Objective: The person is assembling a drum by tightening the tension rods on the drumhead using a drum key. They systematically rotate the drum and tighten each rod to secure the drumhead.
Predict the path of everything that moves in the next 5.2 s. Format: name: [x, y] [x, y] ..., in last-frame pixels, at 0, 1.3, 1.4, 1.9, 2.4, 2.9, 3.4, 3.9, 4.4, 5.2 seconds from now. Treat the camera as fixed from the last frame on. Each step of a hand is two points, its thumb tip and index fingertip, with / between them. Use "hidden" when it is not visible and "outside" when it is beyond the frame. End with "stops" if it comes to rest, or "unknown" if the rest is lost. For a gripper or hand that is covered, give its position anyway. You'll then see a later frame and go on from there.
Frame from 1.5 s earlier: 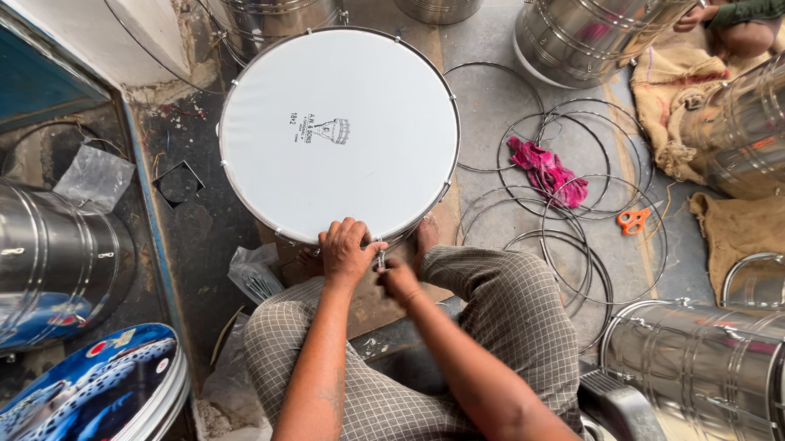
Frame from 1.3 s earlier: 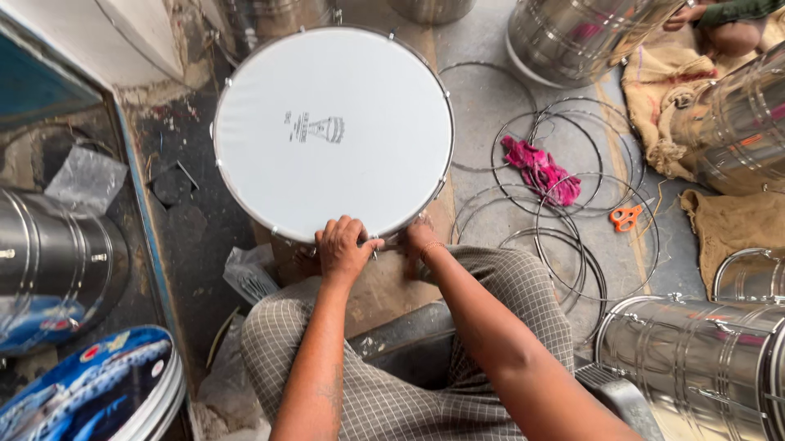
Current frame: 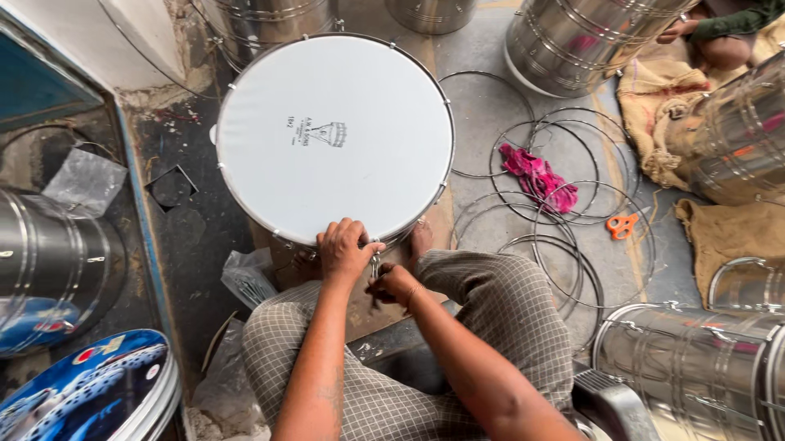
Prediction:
small metal wrench (drum key): [375, 272] [380, 271] [371, 272] [378, 265] [378, 272] [377, 263] [392, 269] [373, 265] [398, 246] [383, 263]
right hand: [368, 281]/[369, 277] [375, 284]/[378, 282] [368, 281]/[370, 278] [373, 259]/[374, 261] [379, 278]/[380, 280] [370, 267]/[371, 267] [386, 278]/[389, 275] [356, 265]/[359, 255] [399, 250]/[407, 225] [381, 264]/[385, 265]

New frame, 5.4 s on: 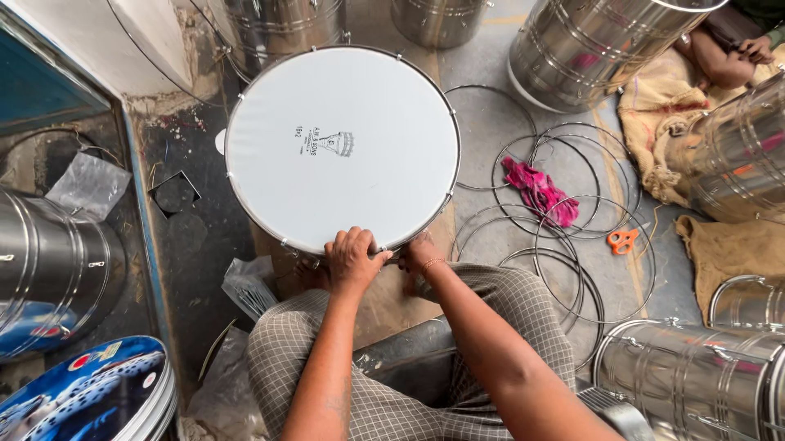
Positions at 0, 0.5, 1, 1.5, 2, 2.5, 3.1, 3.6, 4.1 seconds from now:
steel drum with white drumhead: [342, 153] [351, 157] [351, 180] [340, 156] [338, 151] [336, 154] [339, 153] stops
small metal wrench (drum key): [400, 256] [438, 249] [465, 203] [390, 290] [367, 280] [395, 268] [369, 276] [370, 282] [385, 283]
left hand: [390, 255]/[370, 251] [268, 207]/[242, 211] [335, 269]/[331, 283] [380, 268]/[354, 229] [379, 260]/[360, 252] stops
right hand: [404, 245]/[410, 241] [431, 243]/[430, 251] [458, 193]/[467, 201] [387, 293]/[387, 293] [359, 278]/[354, 275] [400, 280]/[402, 274] [351, 275]/[352, 268] [363, 279]/[357, 278] [387, 287]/[384, 282]

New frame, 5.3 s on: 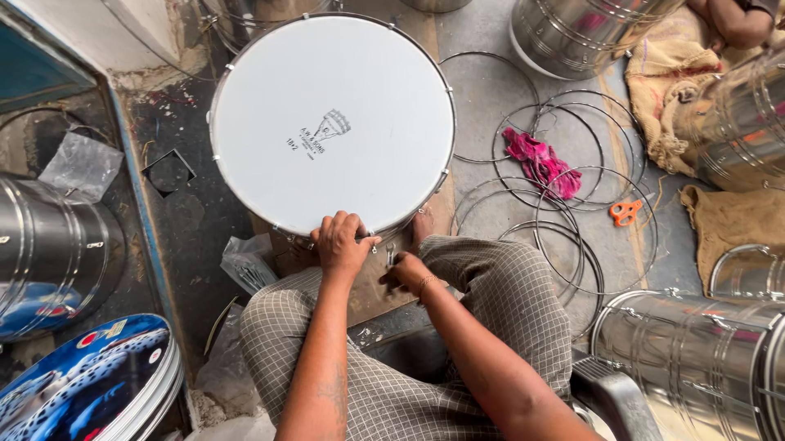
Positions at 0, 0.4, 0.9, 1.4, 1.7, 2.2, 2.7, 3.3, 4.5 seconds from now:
steel drum with white drumhead: [332, 129] [334, 125] [332, 125] [332, 127] [334, 124] [330, 135] [358, 162] [338, 144] [324, 132]
small metal wrench (drum key): [391, 261] [374, 251] [396, 246] [373, 254] [376, 256] [420, 238] [452, 219] [387, 287] [389, 270]
left hand: [379, 239]/[360, 232] [381, 236]/[361, 231] [380, 236]/[360, 230] [379, 238]/[360, 232] [380, 237]/[360, 230] [336, 215]/[308, 200] [323, 242]/[317, 246] [385, 261]/[348, 208] [374, 243]/[358, 234]
right hand: [385, 271]/[388, 270] [361, 251]/[359, 245] [401, 246]/[406, 245] [354, 260]/[352, 253] [369, 258]/[372, 260] [416, 241]/[415, 242] [453, 201]/[454, 208] [385, 290]/[385, 291] [398, 276]/[398, 274]

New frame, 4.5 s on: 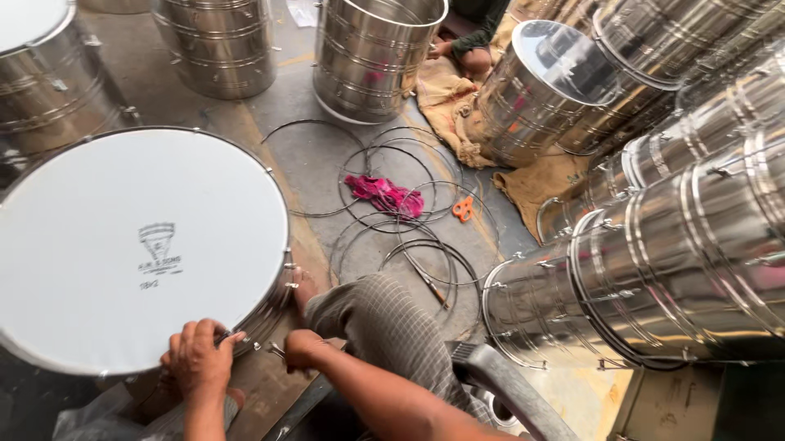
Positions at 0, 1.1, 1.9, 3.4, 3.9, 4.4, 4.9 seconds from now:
steel drum with white drumhead: [141, 251] [147, 241] [152, 237] [155, 245] [156, 245] [146, 241] [149, 241]
small metal wrench (drum key): [280, 353] [283, 318] [274, 323] [262, 350] [266, 347] [292, 335] [263, 345]
right hand: [290, 354]/[290, 352] [289, 317]/[289, 312] [284, 321]/[284, 307] [242, 365]/[244, 355] [246, 360]/[249, 353] [301, 356]/[306, 347] [254, 357]/[249, 347]

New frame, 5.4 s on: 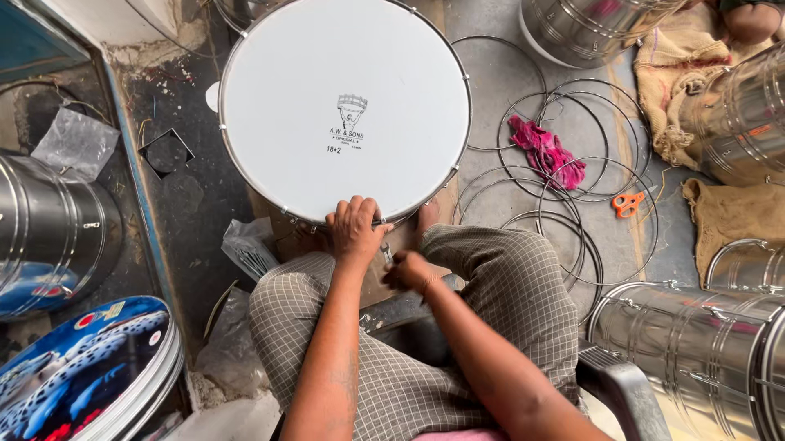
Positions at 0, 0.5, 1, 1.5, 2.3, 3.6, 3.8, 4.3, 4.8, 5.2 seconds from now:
small metal wrench (drum key): [388, 257] [386, 244] [402, 251] hidden hidden [382, 253] [398, 237] [379, 249] [370, 240] [373, 239]
left hand: [392, 228]/[375, 217] [392, 227]/[375, 215] [395, 229]/[377, 217] [394, 225]/[377, 212] [392, 230]/[374, 218] [393, 226]/[377, 216] [395, 229]/[378, 217] [390, 225]/[373, 215] [379, 225]/[362, 218] [374, 226]/[355, 220]
right hand: [384, 266]/[387, 270] [373, 242]/[369, 240] [398, 265]/[398, 260] [375, 244]/[367, 243] [354, 252]/[352, 247] [376, 247]/[370, 246] [397, 248]/[399, 250] [367, 254]/[364, 251] [365, 245]/[362, 245] [381, 246]/[383, 250]

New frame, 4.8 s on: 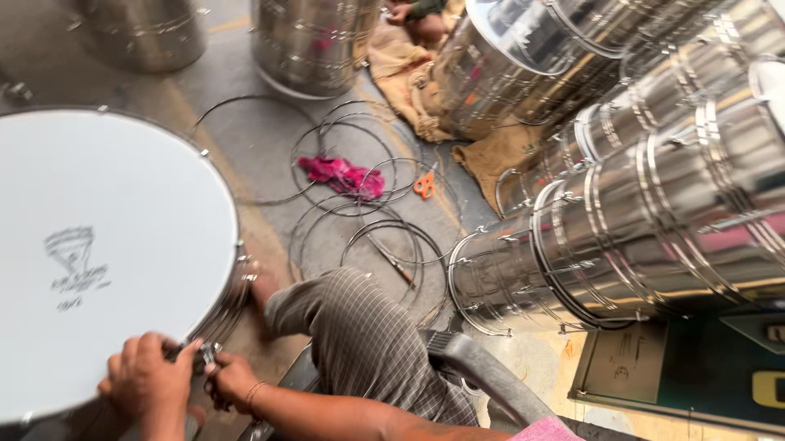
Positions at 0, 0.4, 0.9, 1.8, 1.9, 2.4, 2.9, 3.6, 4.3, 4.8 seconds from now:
steel drum with white drumhead: [92, 263] [74, 274] [40, 268] [61, 265] [63, 264] [73, 282] [167, 233] [67, 296] [57, 296] [53, 294]
small metal wrench (drum key): [210, 359] [215, 353] [221, 368] [232, 347] [237, 338] [254, 300] [296, 216] [230, 399] [232, 364] [225, 385]
left hand: [196, 346]/[170, 353] [189, 352]/[162, 360] [200, 344]/[167, 351] [207, 348]/[178, 354] [208, 347]/[180, 352] outside [178, 337]/[174, 344] [209, 365]/[171, 375] [206, 371]/[171, 380] [204, 371]/[169, 380]
right hand: [206, 368]/[203, 370] [228, 355]/[235, 356] [219, 380]/[221, 379] [242, 352]/[242, 360] [249, 342]/[246, 344] [241, 303]/[250, 313] [279, 222]/[288, 227] [227, 413]/[228, 410] [240, 371]/[231, 370] [209, 406]/[204, 402]

